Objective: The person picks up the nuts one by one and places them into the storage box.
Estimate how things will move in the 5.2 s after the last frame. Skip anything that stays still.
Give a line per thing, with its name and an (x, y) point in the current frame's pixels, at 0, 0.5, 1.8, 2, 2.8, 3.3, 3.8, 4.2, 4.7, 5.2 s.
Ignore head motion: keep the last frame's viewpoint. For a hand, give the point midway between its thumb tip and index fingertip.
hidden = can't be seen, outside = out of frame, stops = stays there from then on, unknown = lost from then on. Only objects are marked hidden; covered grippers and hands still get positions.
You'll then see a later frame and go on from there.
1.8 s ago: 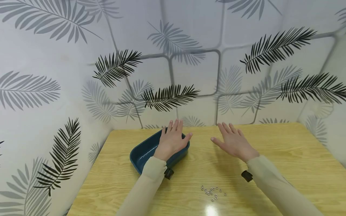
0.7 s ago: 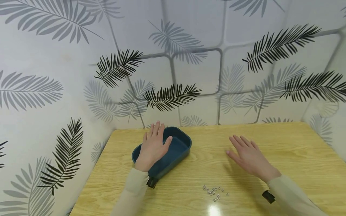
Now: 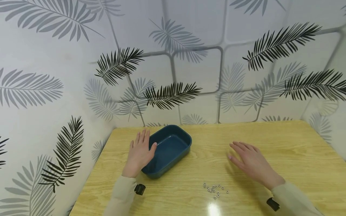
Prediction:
small silver hex nut: (228, 192) (228, 192) (228, 192) (228, 192) hidden hidden hidden hidden (228, 186) (227, 179)
right hand: (226, 147) (225, 155) (226, 173) (225, 176) (222, 183) (224, 185) (224, 185) (224, 184) (225, 182) (224, 175)

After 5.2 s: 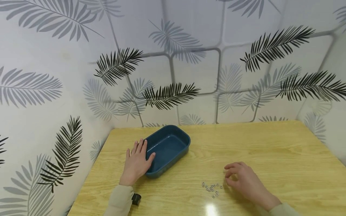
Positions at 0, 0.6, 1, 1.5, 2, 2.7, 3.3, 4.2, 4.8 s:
small silver hex nut: (225, 178) (225, 170) (221, 162) (218, 155) (214, 151) (210, 147) (205, 147) (197, 145) (193, 144)
right hand: (222, 174) (221, 166) (218, 159) (214, 152) (211, 148) (207, 145) (203, 144) (195, 142) (192, 142)

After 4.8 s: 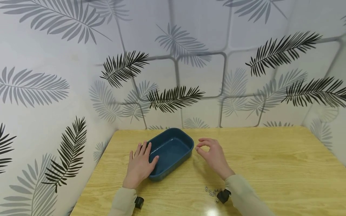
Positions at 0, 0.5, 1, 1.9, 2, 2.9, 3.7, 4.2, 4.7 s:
small silver hex nut: (196, 148) (193, 147) (190, 146) (182, 144) (181, 144) (175, 146) (170, 149) (170, 152) (170, 153)
right hand: (195, 145) (192, 145) (188, 143) (182, 142) (181, 142) (175, 143) (171, 146) stops

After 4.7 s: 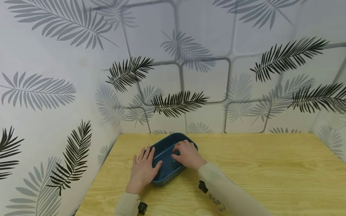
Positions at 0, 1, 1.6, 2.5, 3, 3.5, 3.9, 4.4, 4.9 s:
right hand: (173, 151) (186, 150) (197, 152) (205, 156) (210, 161) (218, 170) (222, 177) (223, 184) (224, 191)

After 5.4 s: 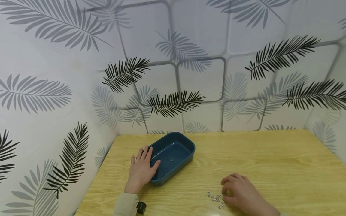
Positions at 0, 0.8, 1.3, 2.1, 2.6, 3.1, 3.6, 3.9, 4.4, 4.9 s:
small silver hex nut: (223, 195) (222, 195) (222, 189) (219, 180) (216, 174) (213, 170) (210, 162) (207, 159) (202, 155) (199, 151)
right hand: (219, 190) (219, 189) (220, 184) (216, 175) (213, 170) (210, 165) (207, 159) (204, 156) (200, 152) (197, 149)

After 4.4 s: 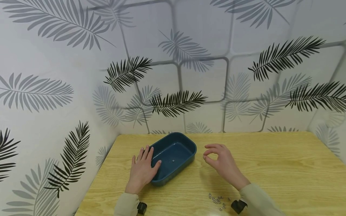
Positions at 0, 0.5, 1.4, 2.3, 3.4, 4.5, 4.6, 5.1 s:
small silver hex nut: (204, 156) (201, 152) (193, 150) (182, 147) (177, 152) (176, 160) stops
right hand: (202, 153) (199, 150) (192, 147) (182, 145) (177, 148) (180, 149) (181, 149) (188, 150)

